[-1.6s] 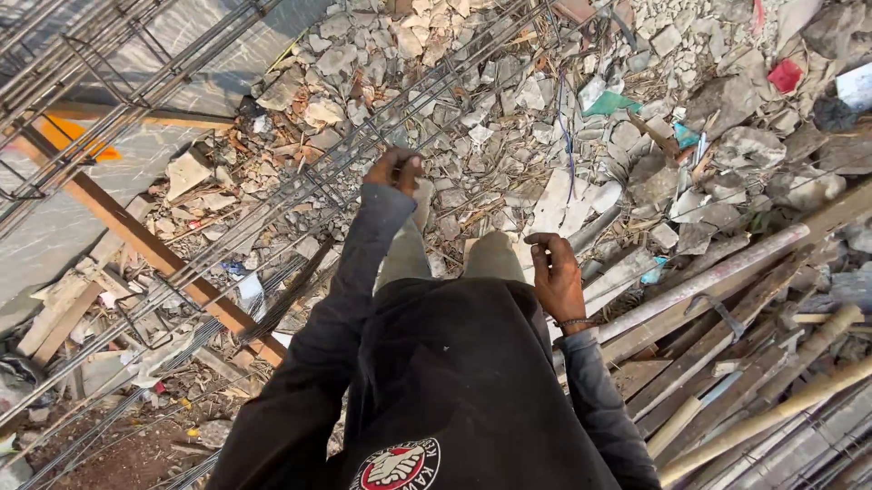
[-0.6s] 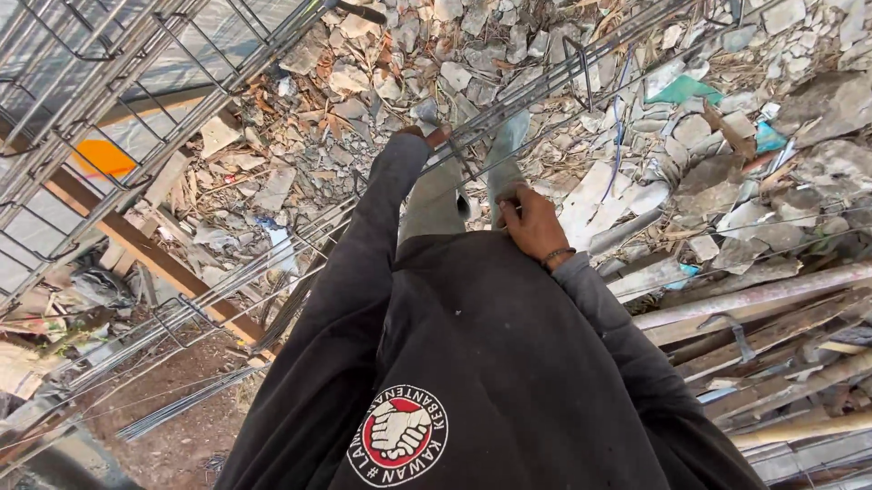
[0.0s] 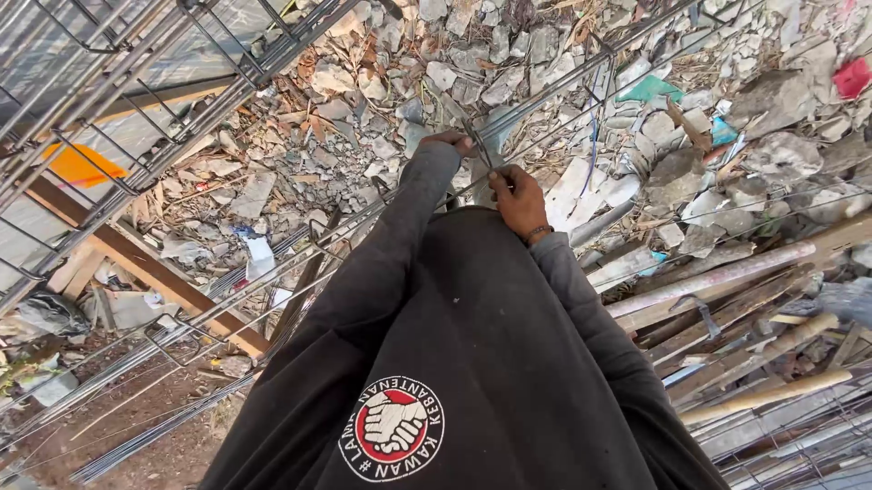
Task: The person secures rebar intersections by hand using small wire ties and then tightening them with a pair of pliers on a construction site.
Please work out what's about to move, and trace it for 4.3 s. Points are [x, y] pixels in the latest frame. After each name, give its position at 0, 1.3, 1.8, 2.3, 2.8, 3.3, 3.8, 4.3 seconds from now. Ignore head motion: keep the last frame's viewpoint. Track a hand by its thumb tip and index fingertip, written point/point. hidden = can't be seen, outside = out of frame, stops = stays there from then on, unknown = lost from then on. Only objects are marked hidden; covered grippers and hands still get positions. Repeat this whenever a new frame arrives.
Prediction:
thin tie wire: [484, 158] [495, 151] [482, 157] [476, 141] [478, 146] [481, 135] [488, 146] [487, 145]
left hand: [469, 142]/[469, 142] [487, 126]/[479, 138] [475, 147]/[468, 150] [466, 152]/[463, 152] [471, 131]/[462, 145] [474, 124]/[464, 143] [481, 131]/[474, 139] [475, 145]/[473, 150]
right hand: [493, 172]/[493, 173] [504, 163]/[499, 156] [492, 156]/[492, 153] [495, 145]/[486, 131] [491, 153]/[495, 143] [486, 147]/[496, 124] [500, 139]/[498, 140] [502, 130]/[488, 132]

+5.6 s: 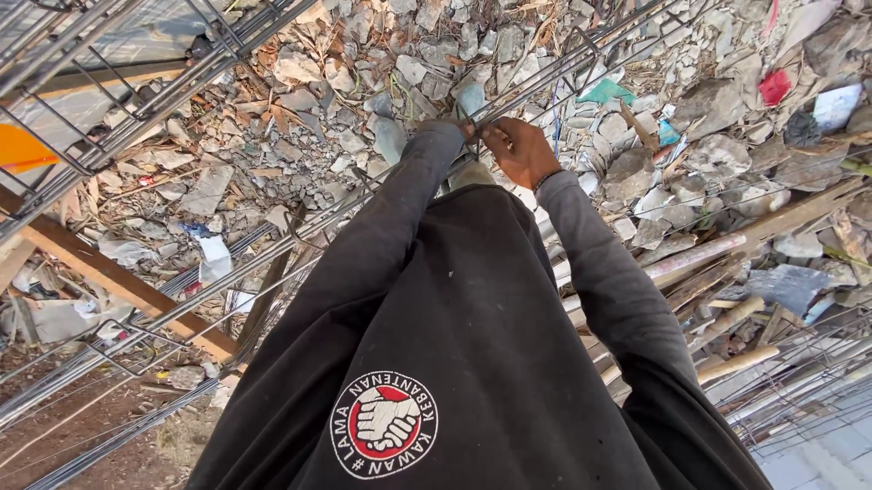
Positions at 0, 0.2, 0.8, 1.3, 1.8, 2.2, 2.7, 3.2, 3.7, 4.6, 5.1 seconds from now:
dark steel pliers: outside outside outside outside [490, 36] [532, 89] [435, 98] [423, 94] [422, 90] [424, 85] [417, 91]
thin tie wire: [477, 133] [481, 129] [501, 111] hidden hidden hidden hidden hidden hidden hidden hidden
left hand: [475, 130]/[465, 137] [477, 128]/[470, 135] [491, 118]/[478, 110] [515, 117]/[498, 100] [425, 94]/[434, 102] [378, 92]/[387, 94] [431, 124]/[415, 124] [427, 118]/[416, 119] [433, 115]/[420, 113] [432, 113]/[419, 110] [447, 111]/[429, 101]
right hand: [484, 137]/[490, 133] [490, 146]/[486, 130] [501, 97]/[518, 107] outside outside [547, 84]/[530, 73] [502, 37]/[478, 42] [481, 39]/[454, 61] [481, 38]/[447, 60] [475, 35]/[437, 32] [456, 36]/[437, 28]

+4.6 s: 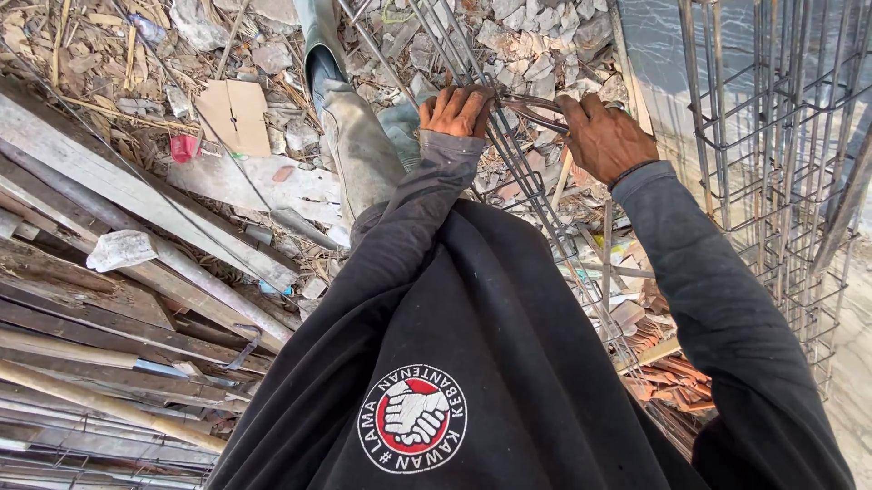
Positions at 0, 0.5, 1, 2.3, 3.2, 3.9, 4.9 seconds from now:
dark steel pliers: [552, 113] [558, 111] [585, 126] [622, 87] [625, 98] [624, 89] [628, 105]
left hand: [488, 107]/[489, 93] [488, 122]/[497, 100] [503, 116]/[501, 104] [574, 44]/[594, 65] [573, 45]/[596, 66] [573, 43]/[603, 65] [589, 54]/[616, 67]
right hand: [569, 139]/[568, 99] [578, 127]/[576, 101] [572, 139]/[604, 155] [634, 101]/[661, 84] [652, 71]/[665, 75] [659, 108]/[655, 65] [648, 94]/[655, 110]

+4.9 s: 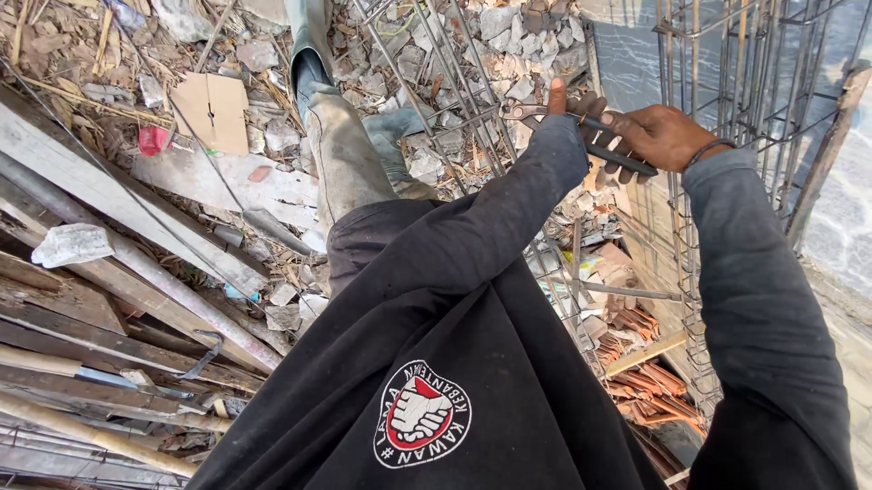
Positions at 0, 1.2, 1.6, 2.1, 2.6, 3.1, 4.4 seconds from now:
dark steel pliers: [591, 133] [578, 118] [568, 118] [567, 142] [590, 156] [607, 216] outside
left hand: [553, 85]/[579, 98] [554, 87]/[581, 95] [553, 89]/[570, 95] [538, 84]/[556, 105] [570, 96]/[581, 104] [592, 197]/[638, 169] [269, 27]/[255, 23]
right hand: [608, 127]/[616, 141] [609, 143]/[611, 90] [601, 130]/[603, 109] [570, 167]/[594, 145] [604, 165]/[595, 186] [562, 207]/[570, 181] [327, 285]/[337, 287]

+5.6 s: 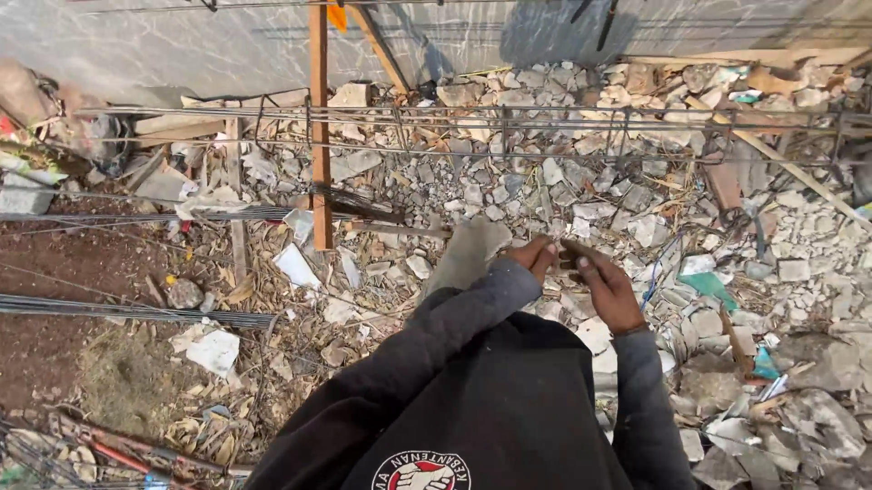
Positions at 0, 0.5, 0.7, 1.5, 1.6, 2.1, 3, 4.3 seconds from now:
thin tie wire: [559, 255] [584, 237] [610, 226] [573, 228] [564, 214] [586, 182] [590, 171] [601, 156]
left hand: [551, 254]/[550, 261] [572, 244]/[577, 251] [592, 225]/[595, 223] [554, 215]/[552, 216] [526, 186]/[523, 189] [562, 151]/[551, 120] [568, 120]/[566, 119] [569, 115]/[565, 118]
right hand: [584, 263]/[571, 245] [610, 239]/[599, 229] [635, 227]/[632, 217] [599, 247]/[601, 234] [600, 243]/[601, 231] [608, 213]/[598, 212] [602, 213]/[588, 209] [621, 194]/[627, 185]

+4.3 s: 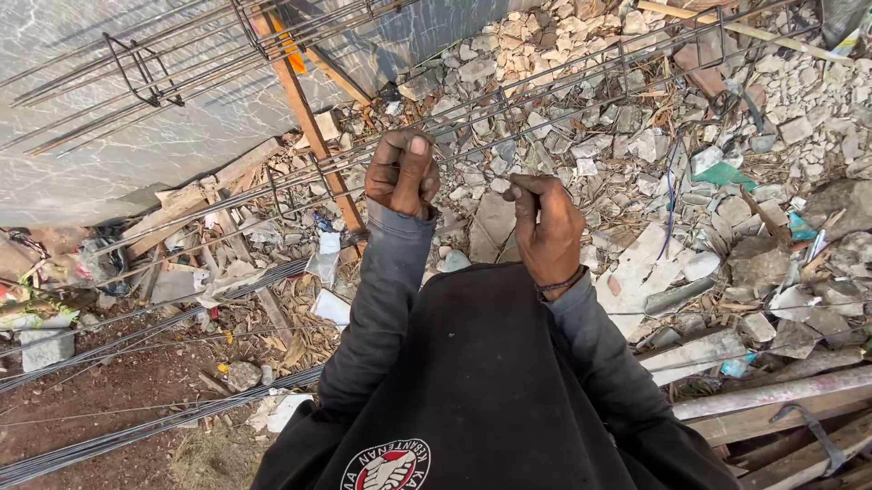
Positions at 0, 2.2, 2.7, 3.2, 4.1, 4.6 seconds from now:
thin tie wire: [470, 166] [412, 243] [437, 257] [439, 232] [593, 261] [539, 195]
left hand: [420, 145]/[420, 147] [360, 218]/[366, 213] [375, 212]/[383, 216] [410, 219]/[414, 224] [508, 152]/[498, 151] [513, 153]/[505, 150]

